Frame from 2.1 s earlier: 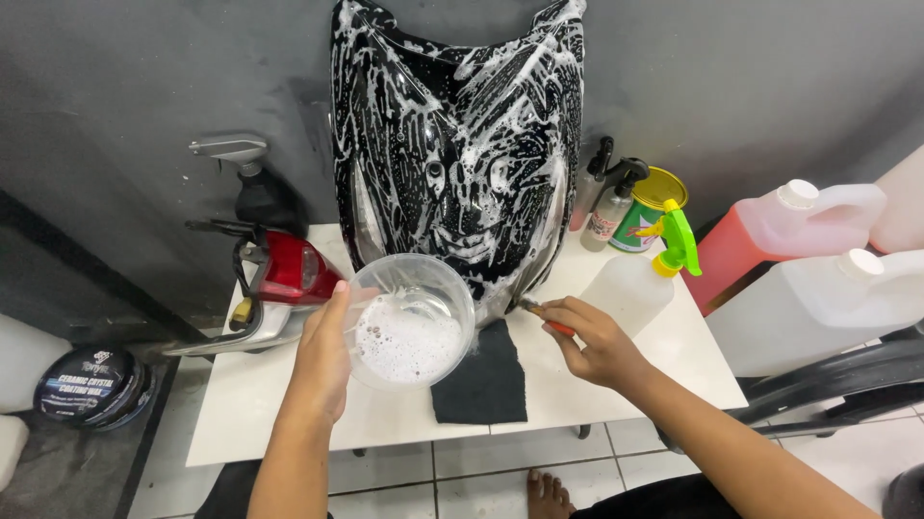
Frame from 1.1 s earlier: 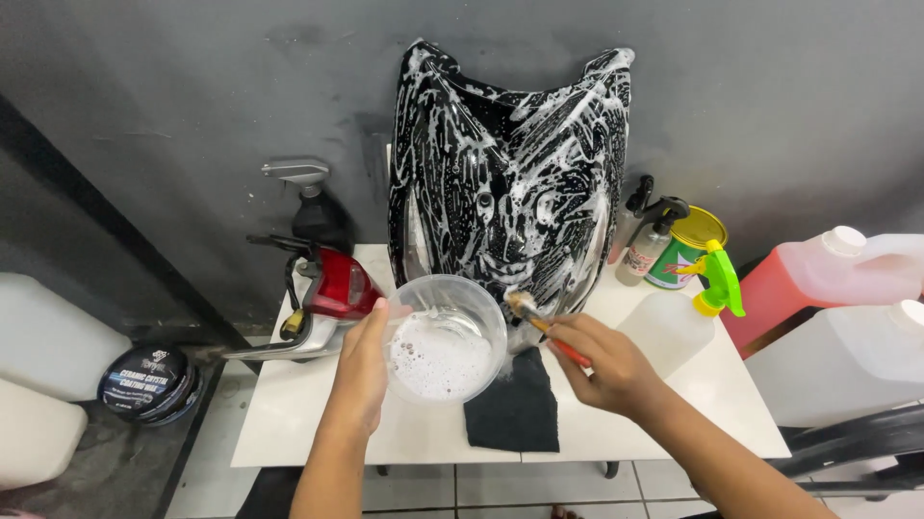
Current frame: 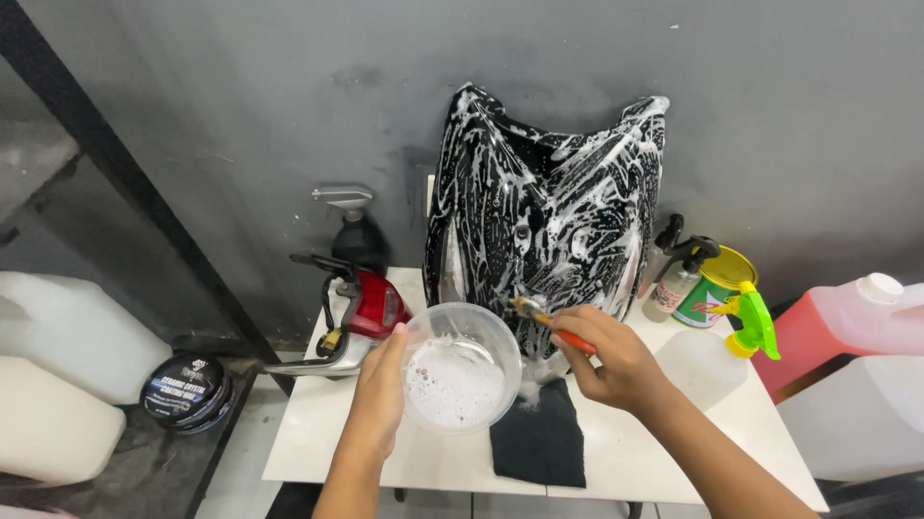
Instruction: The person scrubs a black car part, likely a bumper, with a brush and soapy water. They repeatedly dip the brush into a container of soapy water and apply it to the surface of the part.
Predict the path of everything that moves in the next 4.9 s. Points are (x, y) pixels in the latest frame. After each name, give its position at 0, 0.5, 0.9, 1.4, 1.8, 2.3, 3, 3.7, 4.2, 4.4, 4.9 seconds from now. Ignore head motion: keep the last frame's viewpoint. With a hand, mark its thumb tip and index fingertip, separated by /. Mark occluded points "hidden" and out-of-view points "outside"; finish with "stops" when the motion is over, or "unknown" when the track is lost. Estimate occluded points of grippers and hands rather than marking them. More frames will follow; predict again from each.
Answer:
clear round plastic container: (459, 368) (453, 363) (453, 358) (441, 357) (434, 359) (420, 355) (406, 353) stops
orange-handled paintbrush: (550, 323) (528, 306) (534, 278) (538, 219) (516, 294) (509, 338) (494, 279) (489, 306) (486, 242) (486, 290) (497, 296)
left hand: (399, 324)/(434, 326) (391, 321)/(423, 319) (388, 316)/(425, 318) (376, 317)/(414, 321) (369, 319)/(406, 319) (352, 316)/(387, 313) (334, 317)/(373, 316) (322, 318)/(363, 312) (328, 316)/(365, 313) stops
right hand: (558, 342)/(554, 328) (532, 329)/(529, 314) (537, 302)/(534, 290) (539, 226)/(535, 216) (527, 304)/(512, 304) (522, 348)/(518, 357) (513, 304)/(488, 300) (506, 349)/(494, 344) (523, 263)/(479, 263) (521, 300)/(497, 313) (504, 301)/(504, 312)

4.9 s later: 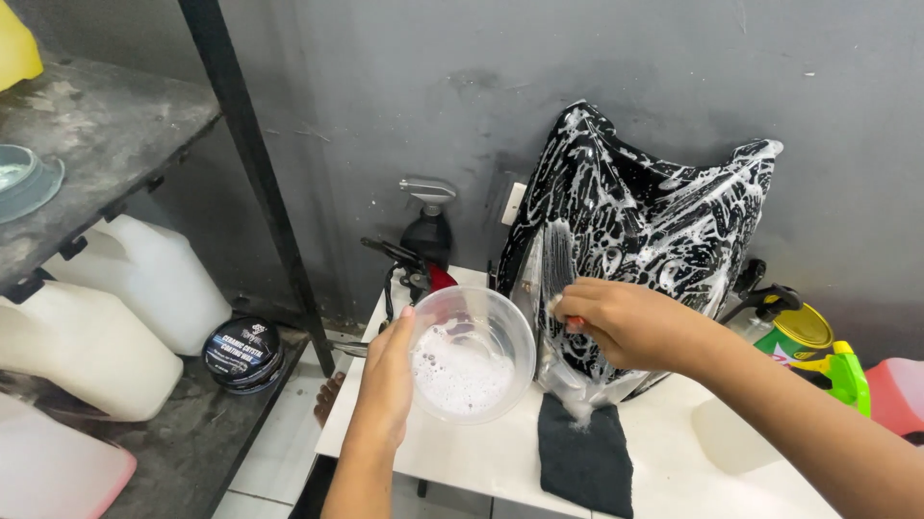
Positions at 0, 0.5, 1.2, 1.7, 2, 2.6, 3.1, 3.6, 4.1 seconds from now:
clear round plastic container: (469, 353) (470, 352) (475, 355) (483, 356) (477, 356) (450, 355) (406, 340) stops
orange-handled paintbrush: (566, 314) (577, 325) (594, 206) (581, 161) (551, 193) (534, 174) (496, 255) (483, 323) (498, 299)
left hand: (408, 307)/(441, 307) (410, 307)/(439, 310) (415, 308)/(447, 313) (419, 307)/(454, 310) (414, 308)/(448, 311) (386, 310)/(419, 313) (334, 304)/(373, 306) (329, 303)/(371, 305) (326, 302)/(370, 304)
right hand: (573, 320)/(570, 332) (617, 351)/(574, 349) (593, 220)/(589, 218) (593, 173)/(579, 169) (559, 201)/(548, 200) (525, 182)/(535, 182) (490, 265)/(502, 265) (485, 335)/(477, 326) (499, 333)/(488, 324)

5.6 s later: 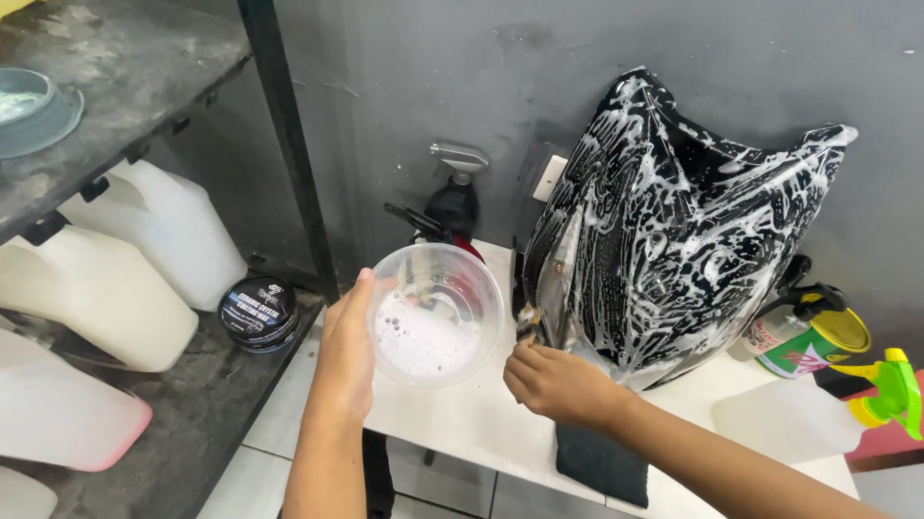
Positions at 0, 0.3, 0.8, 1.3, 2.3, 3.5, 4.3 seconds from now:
clear round plastic container: (435, 313) (438, 315) (438, 314) (435, 313) (449, 319) (466, 323) (468, 323)
orange-handled paintbrush: (525, 334) (537, 372) (517, 335) (516, 318) (542, 369) (610, 175) (623, 141)
left hand: (366, 270)/(402, 276) (370, 269)/(405, 275) (369, 267)/(400, 275) (369, 266)/(398, 274) (383, 273)/(416, 278) (404, 272)/(427, 281) (404, 274)/(433, 280)
right hand: (512, 373)/(519, 373) (517, 408)/(529, 410) (511, 366)/(521, 365) (512, 329)/(513, 327) (548, 405)/(555, 412) (604, 185)/(602, 176) (634, 165)/(616, 150)

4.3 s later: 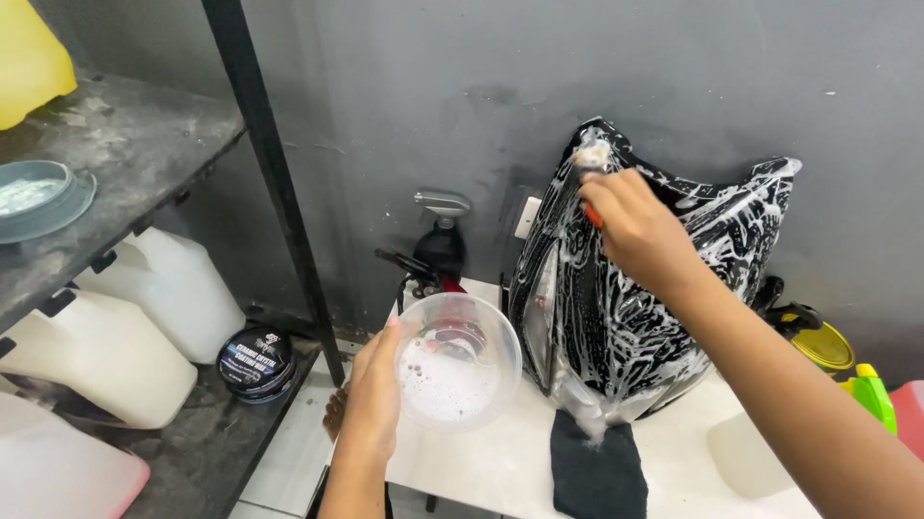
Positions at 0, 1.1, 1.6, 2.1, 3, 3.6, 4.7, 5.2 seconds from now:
clear round plastic container: (456, 360) (457, 359) (464, 360) (466, 360) (465, 360) (487, 362) stops
orange-handled paintbrush: (591, 182) (603, 151) (622, 152) (651, 146) (648, 173) (643, 189) (670, 233) (623, 219)
left hand: (392, 317)/(422, 320) (396, 313)/(426, 316) (403, 315)/(425, 320) (402, 313)/(431, 318) (406, 314)/(436, 318) (427, 315)/(459, 323) stops
right hand: (603, 203)/(585, 190) (609, 167)/(597, 159) (627, 162)/(622, 153) (660, 150)/(650, 144) (686, 186)/(647, 173) (666, 204)/(638, 200) (678, 235)/(676, 225) (622, 228)/(618, 214)

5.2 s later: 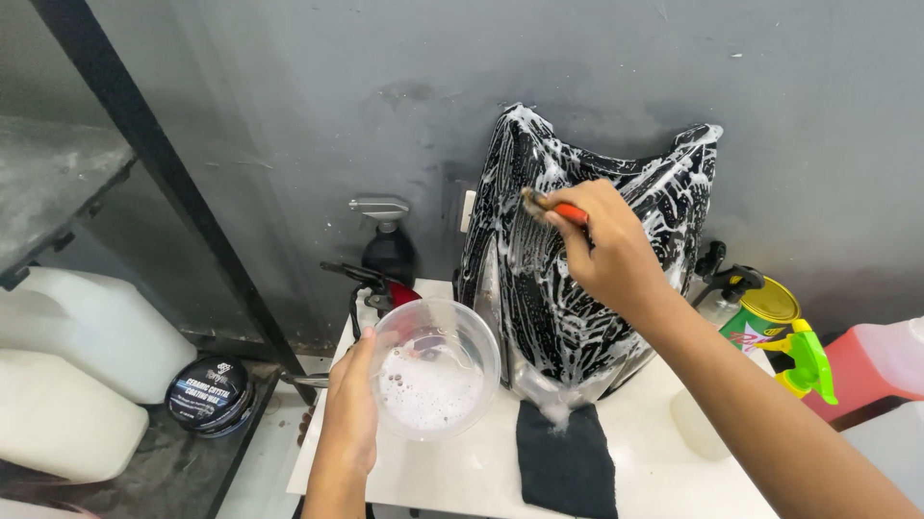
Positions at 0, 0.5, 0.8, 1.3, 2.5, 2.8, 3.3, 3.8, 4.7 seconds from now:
clear round plastic container: (435, 369) (433, 372) (435, 369) (442, 372) (481, 369) (483, 371) (488, 361) (488, 360) (496, 365)
orange-handled paintbrush: (553, 206) (542, 230) (519, 271) (647, 259) (644, 273) (636, 271) (630, 283) (630, 297) (626, 298)
left hand: (368, 329)/(406, 331) (371, 332)/(406, 332) (372, 329)/(410, 330) (379, 331)/(413, 332) (423, 329)/(453, 330) (427, 330)/(455, 332) (428, 330)/(456, 332) (430, 329)/(458, 329) (439, 329)/(463, 328)
right hand: (553, 215)/(548, 201) (542, 249)/(536, 226) (518, 297)/(512, 279) (656, 257)/(650, 258) (655, 268)/(648, 270) (643, 272)/(636, 269) (635, 283)/(631, 282) (635, 295)/(634, 297) (628, 302)/(624, 293)

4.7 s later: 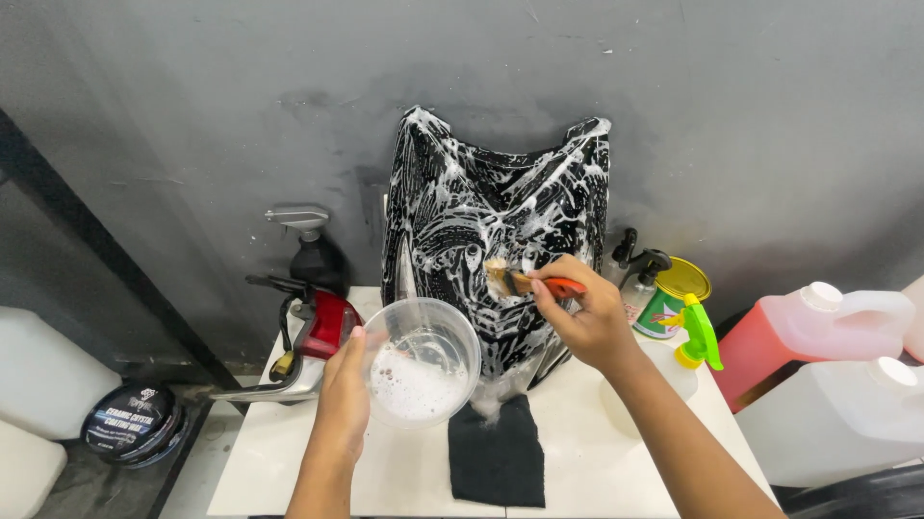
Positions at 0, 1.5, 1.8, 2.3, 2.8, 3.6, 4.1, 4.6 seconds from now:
orange-handled paintbrush: (534, 284) (544, 281) (544, 287) (571, 281) (583, 275) (587, 259) (601, 247) (615, 241)
right hand: (535, 287)/(533, 279) (547, 278)/(546, 279) (547, 284)/(546, 287) (575, 276)/(572, 279) (588, 268)/(589, 275) (588, 255)/(586, 254) (607, 240)/(604, 246) (628, 232)/(625, 235)

